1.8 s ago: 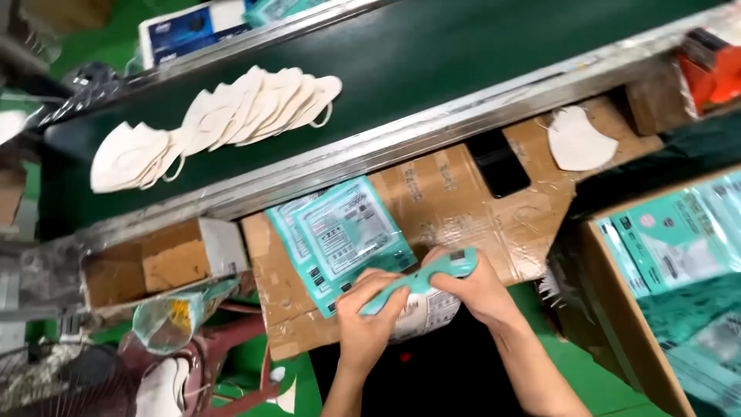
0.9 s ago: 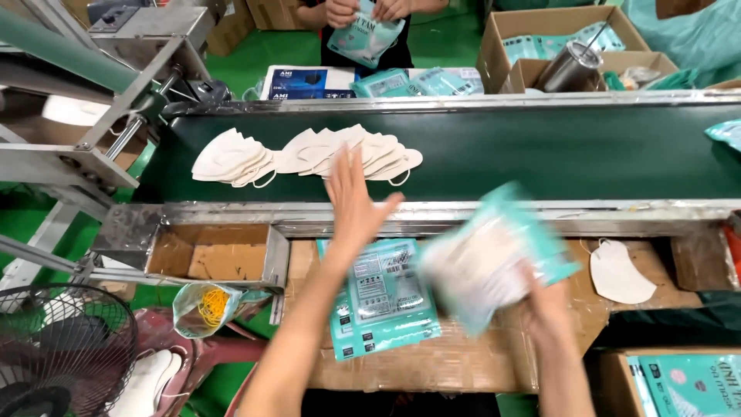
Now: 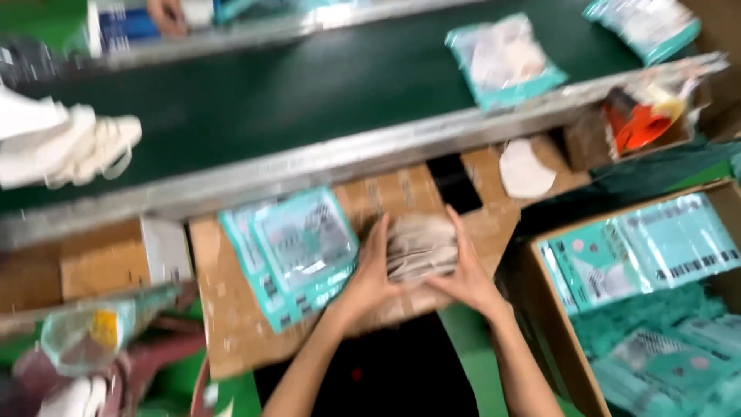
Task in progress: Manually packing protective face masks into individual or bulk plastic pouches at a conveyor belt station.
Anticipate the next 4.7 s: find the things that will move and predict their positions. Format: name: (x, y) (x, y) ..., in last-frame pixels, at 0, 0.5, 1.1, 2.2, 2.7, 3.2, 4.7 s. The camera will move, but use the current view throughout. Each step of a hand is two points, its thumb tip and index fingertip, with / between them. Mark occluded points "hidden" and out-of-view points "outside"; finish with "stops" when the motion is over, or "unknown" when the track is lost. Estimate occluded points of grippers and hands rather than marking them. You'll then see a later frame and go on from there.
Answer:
stack of white masks: (420, 248) (430, 257) (425, 245) (363, 257) (350, 247) hidden hidden
teal mask pouch: (303, 246) (303, 246) (284, 256) (292, 232) (286, 229) (337, 288) (351, 304)
left hand: (414, 290)/(379, 216) (424, 285)/(399, 220) (313, 289)/(315, 275) (327, 285)/(314, 277) (327, 267)/(321, 253) (343, 299)/(328, 264) (335, 292)/(334, 284)
right hand: (424, 281)/(446, 215) (416, 285)/(452, 221) (443, 248)/(439, 238) (366, 252)/(369, 243) (369, 274)/(363, 272) (384, 288)/(389, 266) (373, 295)/(372, 277)

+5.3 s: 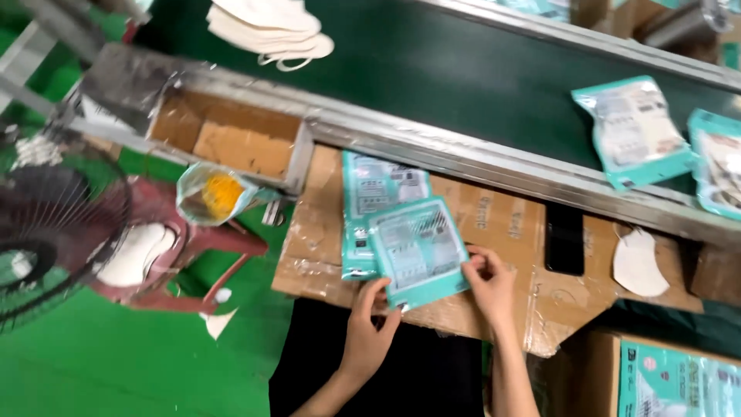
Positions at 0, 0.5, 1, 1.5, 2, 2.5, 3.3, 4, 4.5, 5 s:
stack of white masks: (269, 29) (269, 29) (269, 29) (269, 29) (269, 29) (269, 29) (541, 209) (569, 301) (562, 314) (557, 300)
teal mask pouch: (419, 253) (403, 218) (401, 219) (398, 226) (388, 218) (387, 218) (419, 240) stops
pile of empty teal pouches: (380, 208) (393, 244) (389, 239) (391, 238) (385, 227) (384, 227) (411, 240) stops
left hand: (398, 312)/(384, 281) (348, 245)/(340, 218) (348, 228)/(352, 205) (353, 239)/(351, 219) (367, 224)/(350, 202) (368, 211)/(346, 183) (550, 244)/(573, 239) (531, 329)/(543, 256) (530, 327)/(540, 265) (528, 310)/(528, 268)
right hand: (462, 265)/(468, 248) (449, 228)/(450, 214) (453, 228)/(449, 220) (454, 243)/(452, 231) (431, 240)/(444, 220) (436, 208)/(437, 208) (576, 281)/(641, 253) (544, 315)/(597, 281) (530, 324)/(601, 288) (547, 319)/(579, 290)

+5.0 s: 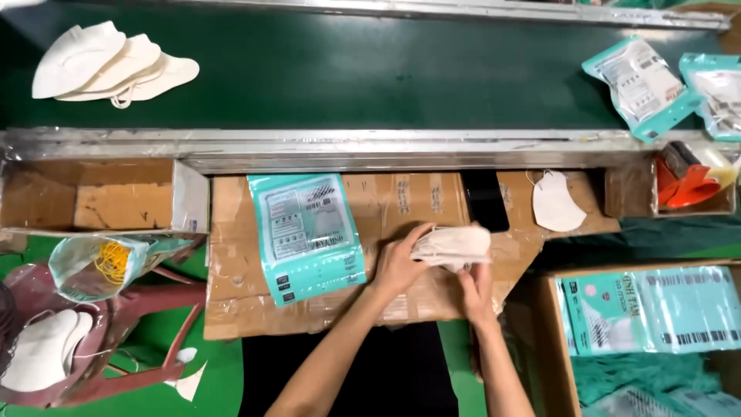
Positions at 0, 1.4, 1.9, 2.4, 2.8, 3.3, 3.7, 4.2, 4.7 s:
stack of white masks: (452, 247) (360, 257) (344, 253) (381, 245) hidden hidden hidden hidden hidden
teal mask pouch: (308, 235) (329, 202) (291, 222) (373, 240) (367, 276) (375, 303) (381, 306) (568, 107) (568, 107)
left hand: (442, 259)/(433, 219) (335, 263)/(333, 249) (324, 257)/(301, 238) unknown
right hand: (456, 264)/(478, 228) (366, 243)/(379, 232) (368, 265)/(369, 248) (415, 275)/(417, 255) (439, 270)/(453, 254) (415, 277)/(415, 279) (400, 284)/(403, 281) (396, 198)/(401, 176) (342, 224)/(352, 198)

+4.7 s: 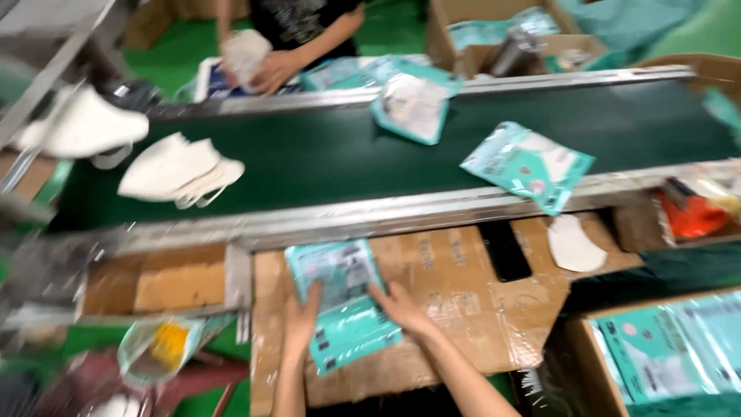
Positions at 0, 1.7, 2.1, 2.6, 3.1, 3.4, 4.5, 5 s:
stack of white masks: (179, 171) (179, 171) (179, 171) (179, 171) (289, 146) (441, 240) (464, 304) (461, 292)
left hand: (313, 284)/(292, 265) (279, 306)/(283, 289) (271, 289)/(275, 268) (308, 284)/(289, 268) (310, 165)/(302, 131) (420, 246)/(431, 231) (454, 313)/(438, 273) (428, 311)/(411, 276)
right hand: (372, 285)/(377, 260) (496, 171)/(497, 172) (409, 275)/(411, 257) (372, 275)/(374, 254) (398, 269)/(388, 258) (483, 278)/(501, 241) (469, 319)/(489, 270) (487, 295)/(484, 283)

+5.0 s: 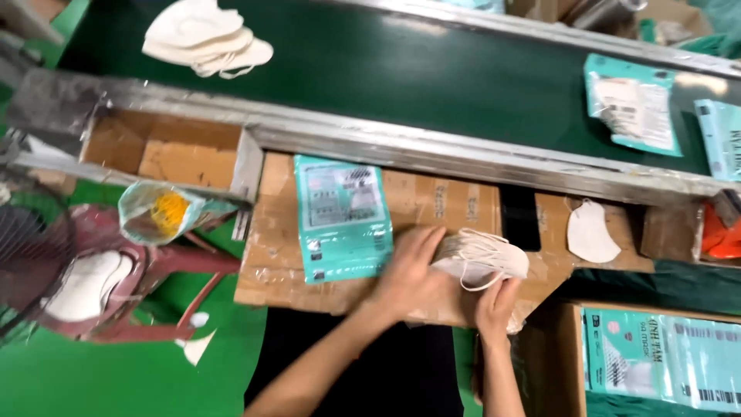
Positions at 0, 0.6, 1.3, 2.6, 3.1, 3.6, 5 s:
stack of white masks: (482, 258) (374, 249) (402, 271) (394, 310) (401, 322) (409, 314) (478, 188)
teal mask pouch: (344, 215) (335, 205) (378, 215) (386, 290) (396, 306) (406, 308) (482, 180)
left hand: (436, 268)/(431, 228) (344, 238)/(352, 227) (367, 251)/(348, 229) (337, 268)/(337, 256) (363, 280)/(363, 268) (400, 288)/(398, 284) (321, 229)/(325, 207)
right hand: (495, 272)/(495, 260) (397, 240)/(401, 228) (420, 246)/(423, 240) (453, 285)/(453, 283) (440, 294)/(443, 295) (430, 296)/(432, 291) (497, 216)/(495, 203)

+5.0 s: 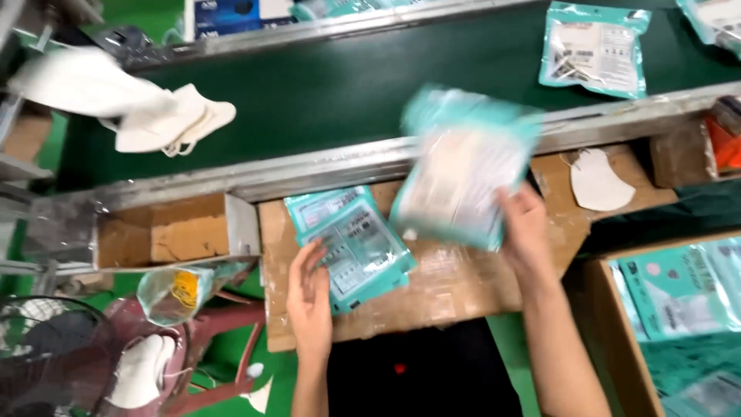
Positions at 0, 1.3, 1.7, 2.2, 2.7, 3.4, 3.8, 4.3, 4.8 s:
pile of empty teal pouches: (350, 246) (341, 256) (345, 256) (348, 264) (342, 272) stops
stack of white masks: (463, 180) (624, 91) stops
teal mask pouch: (465, 169) (627, 89) stops
stack of white masks: (174, 122) (174, 122) (174, 122) (174, 122) (174, 122) (294, 113) (489, 240) (495, 266) (481, 264)
left hand: (321, 275)/(319, 252) (309, 255)/(292, 241) (317, 251)/(293, 233) (308, 260)/(285, 243) (284, 289)/(285, 274) (329, 136)/(305, 95) (478, 260)/(497, 249) (485, 299)/(449, 229) (475, 281)/(454, 236)
right hand: (487, 204)/(481, 192) (377, 264)/(387, 230) (385, 243)/(398, 215) (393, 236)/(387, 219) (426, 243)/(411, 228) (435, 235)/(413, 225) (498, 252)/(506, 209) (492, 283)/(515, 233) (479, 287)/(512, 231)

